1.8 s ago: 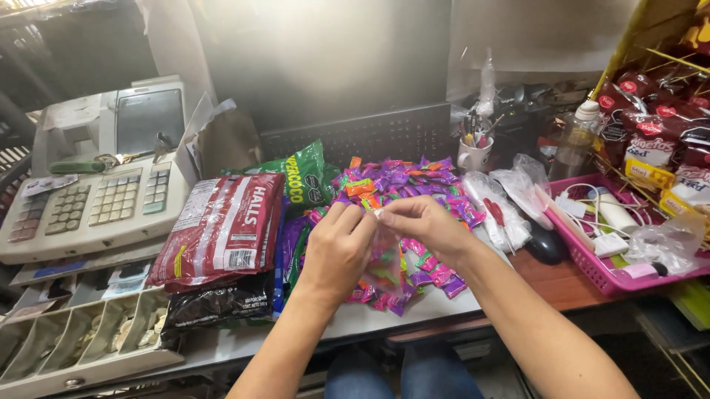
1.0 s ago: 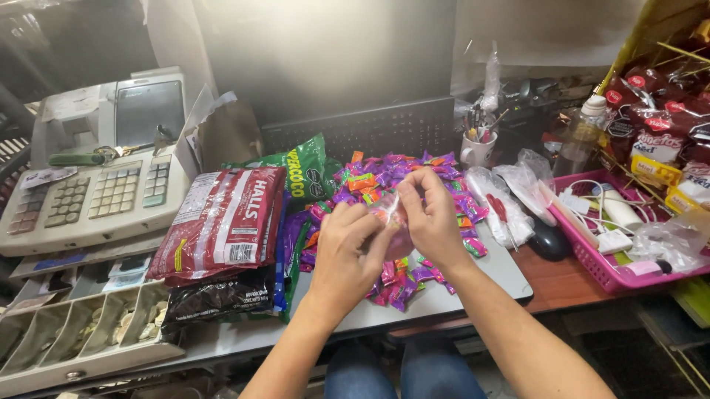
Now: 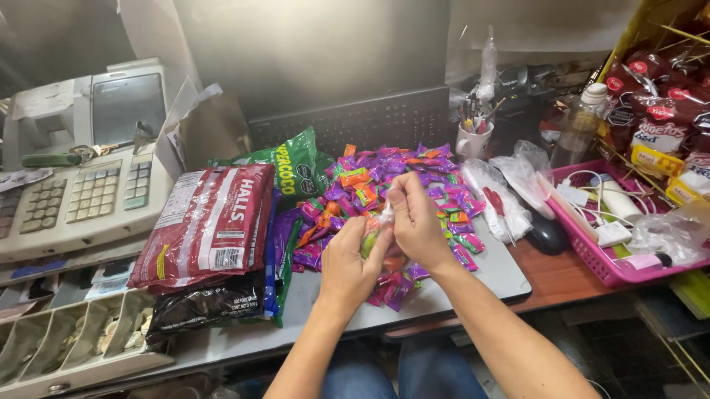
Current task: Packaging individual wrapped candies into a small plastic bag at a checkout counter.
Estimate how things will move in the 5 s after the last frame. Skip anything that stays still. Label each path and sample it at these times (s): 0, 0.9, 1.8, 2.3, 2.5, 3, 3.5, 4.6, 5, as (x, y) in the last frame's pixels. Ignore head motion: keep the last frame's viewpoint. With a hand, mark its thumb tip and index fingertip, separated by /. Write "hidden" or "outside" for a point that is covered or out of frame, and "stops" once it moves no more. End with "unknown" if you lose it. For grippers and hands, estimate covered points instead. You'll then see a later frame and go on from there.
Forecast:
filled clear bag of candies: (378, 237) (388, 251) (390, 260) (387, 263) (387, 263) (374, 266) (382, 268) (384, 261) (383, 261)
left hand: (391, 234)/(376, 235) (377, 236)/(376, 244) (381, 238)/(390, 244) (377, 234)/(379, 231) (385, 238)/(379, 232) (378, 235)/(368, 238) (378, 245)/(375, 245) (361, 236)/(362, 245) (355, 237)/(361, 245)
right hand: (392, 189)/(390, 199) (391, 207)/(393, 213) (390, 219)/(389, 223) (370, 234)/(370, 234) (381, 229)/(373, 221) (386, 241)/(390, 248) (385, 246)/(376, 224) (369, 228)/(371, 233) (368, 228)/(371, 233)

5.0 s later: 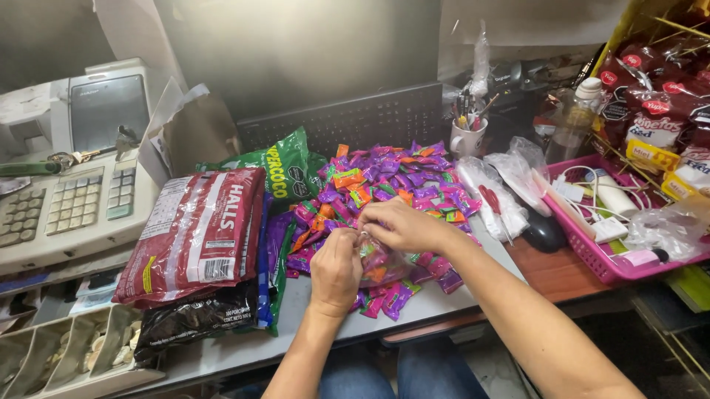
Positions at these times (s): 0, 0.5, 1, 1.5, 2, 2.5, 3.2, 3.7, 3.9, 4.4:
filled clear bag of candies: (379, 263) (363, 262) (335, 184) (252, 150) (264, 153) stops
crumpled clear plastic bag: (516, 165) (516, 165) (516, 165) (516, 165) (516, 165) (516, 165) (469, 155) (408, 186) stops
red-handled scissors: (491, 204) (491, 204) (491, 204) (491, 204) (491, 204) (491, 204) (491, 204) (493, 204) (494, 204) (514, 185)
left hand: (351, 239)/(357, 247) (329, 249)/(328, 239) (336, 243)/(321, 224) (336, 243)/(322, 230) (329, 240)/(319, 229) (419, 238)/(418, 235) (451, 234)/(449, 234) (444, 237)/(443, 239) (444, 237)/(444, 241) (440, 234)/(438, 237)
right hand: (364, 229)/(367, 234) (362, 294)/(346, 241) (326, 197)/(346, 161) (243, 151)/(259, 137) (313, 183)/(309, 173) (520, 184)/(513, 179) (529, 161)/(523, 147) (517, 215)/(495, 211) (500, 231)/(499, 217) (540, 205)/(540, 196)

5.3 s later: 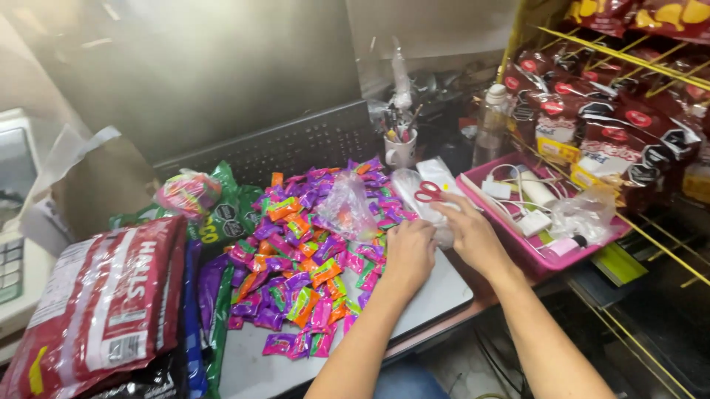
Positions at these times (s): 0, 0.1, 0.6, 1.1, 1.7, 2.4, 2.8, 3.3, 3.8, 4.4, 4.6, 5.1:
small clear plastic bag: (433, 216) (427, 215) (465, 225) (545, 261) (403, 345) (377, 362) (358, 359) (338, 373) (366, 385) (366, 367) (367, 358) (334, 315)
stack of white plastic bags: (415, 196) (415, 196) (431, 198) (418, 209) stops
purple wrapped candy: hidden hidden hidden hidden hidden (398, 264) (398, 264) (398, 264) (398, 264) (401, 287) (348, 326) hidden
left hand: (435, 244)/(435, 234) (435, 245)/(435, 236) (439, 249)/(431, 237) (443, 249)/(427, 226) (371, 353)/(358, 302) (363, 383)/(359, 351) (320, 365)/(294, 351) (337, 377)/(305, 358) outside (332, 370)/(341, 342) (338, 345)/(337, 304) (305, 325)/(300, 273)
right hand: (449, 222)/(431, 209) (443, 223)/(431, 222) (507, 198)/(492, 191) (608, 209)/(607, 197) (399, 299)/(408, 297) (379, 326)/(372, 322) (397, 314)/(398, 298) outside/(363, 337) (389, 327)/(383, 305) (392, 298)/(401, 282) (341, 342)/(338, 317) (381, 283)/(373, 277)

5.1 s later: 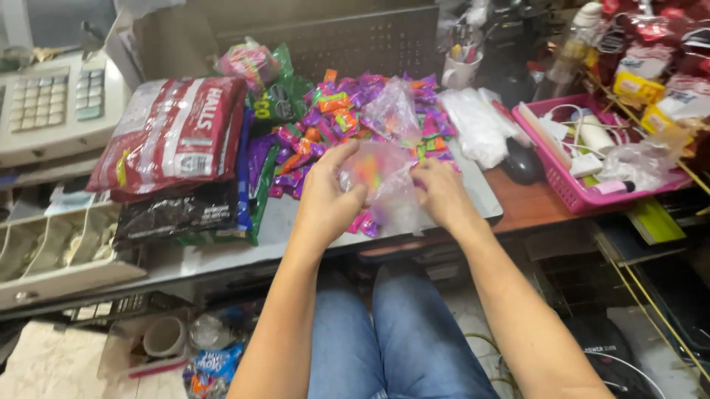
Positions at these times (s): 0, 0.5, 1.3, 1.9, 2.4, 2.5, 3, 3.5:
small clear plastic bag: (383, 183) (376, 158) (371, 142) (370, 151) (373, 142) (376, 146) (360, 144) (345, 136)
purple wrapped candy: hidden hidden hidden (439, 174) (443, 149) (433, 105) hidden hidden
left hand: (356, 184)/(357, 141) (362, 157)/(354, 116) (349, 147)/(346, 93) (350, 151)/(350, 102) (357, 144)/(355, 92) (365, 148)/(366, 98) (342, 146)/(337, 97) (335, 132)/(328, 84)
right hand: (418, 190)/(412, 183) (395, 135)/(391, 123) (420, 176)/(423, 160) (415, 127)/(416, 110) (441, 147)/(440, 138) (435, 108)/(450, 96) (398, 125)/(405, 113) (359, 181)/(354, 174)

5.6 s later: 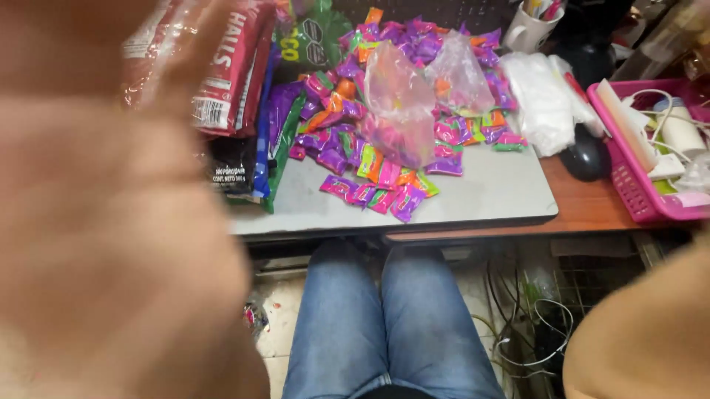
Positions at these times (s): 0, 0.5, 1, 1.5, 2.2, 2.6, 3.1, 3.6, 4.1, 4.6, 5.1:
small clear plastic bag: (398, 105) (401, 104) (430, 81) (437, 75) (410, 74) (419, 78) (401, 68) (406, 69) (399, 68) (403, 69) (412, 83)
crumpled clear plastic bag: (459, 75) (536, 35) (543, 64) stops
pink and green wrapped candy: (509, 142) (509, 142) (509, 136) outside hidden hidden hidden hidden hidden hidden hidden
purple wrapped candy: (445, 165) (445, 165) (445, 165) (445, 165) (438, 153) outside hidden hidden hidden hidden hidden
dark pink wrapped candy: hidden hidden hidden hidden hidden (445, 151) (431, 144) hidden hidden hidden hidden
orange wrapped candy: hidden hidden hidden hidden hidden hidden hidden hidden hidden (435, 142) (448, 23)
left hand: (318, 57)/outside (361, 96)/(398, 73) (394, 53)/(435, 3) (414, 64)/(443, 13) (383, 62)/(395, 7) (391, 65)/(408, 12) (376, 57)/(386, 7) (379, 68)/(393, 13) (384, 62)/(386, 13) (389, 61)/(395, 21) (416, 79)/(421, 15)

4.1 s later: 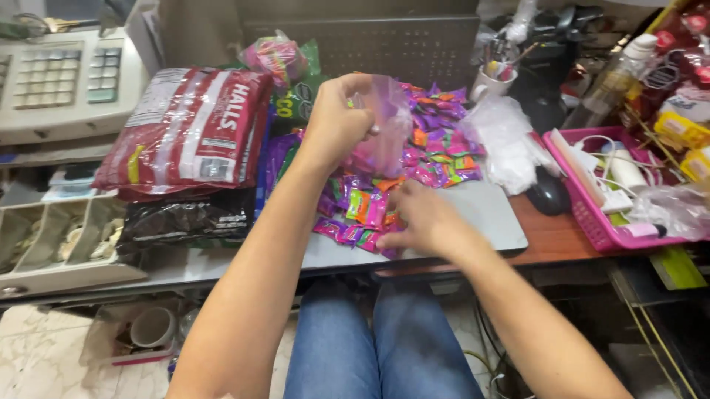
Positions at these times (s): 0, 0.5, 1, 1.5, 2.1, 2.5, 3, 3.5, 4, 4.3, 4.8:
small clear plastic bag: (382, 125) (385, 126) (393, 137) (390, 131) (390, 141) (379, 134) (380, 145) (389, 134) (396, 129) (405, 130) (398, 128)
orange wrapped candy: hidden (417, 183) (420, 90) hidden hidden hidden hidden hidden hidden hidden hidden
purple wrapped candy: hidden hidden (445, 210) (435, 204) (399, 96) hidden hidden hidden hidden hidden hidden
pink wrapped candy: hidden hidden hidden hidden hidden hidden hidden hidden (437, 155) (454, 92) hidden
left hand: (369, 121)/(369, 82) (373, 120)/(376, 88) (396, 133)/(398, 84) (391, 141)/(395, 86) (374, 133)/(398, 91) (368, 137)/(374, 93) (376, 129)/(391, 91) (365, 127)/(372, 88) (371, 115)/(380, 83) (396, 119)/(397, 82) (387, 121)/(379, 79)
right hand: (379, 240)/(392, 210) (425, 189)/(414, 181) (409, 111)/(415, 92) (428, 206)/(432, 186) (396, 108)/(402, 80) (424, 191)/(421, 181) (379, 117)/(385, 104) (422, 172)/(422, 158) (445, 153)/(436, 150) (475, 89)/(467, 88) (437, 155)/(428, 143)

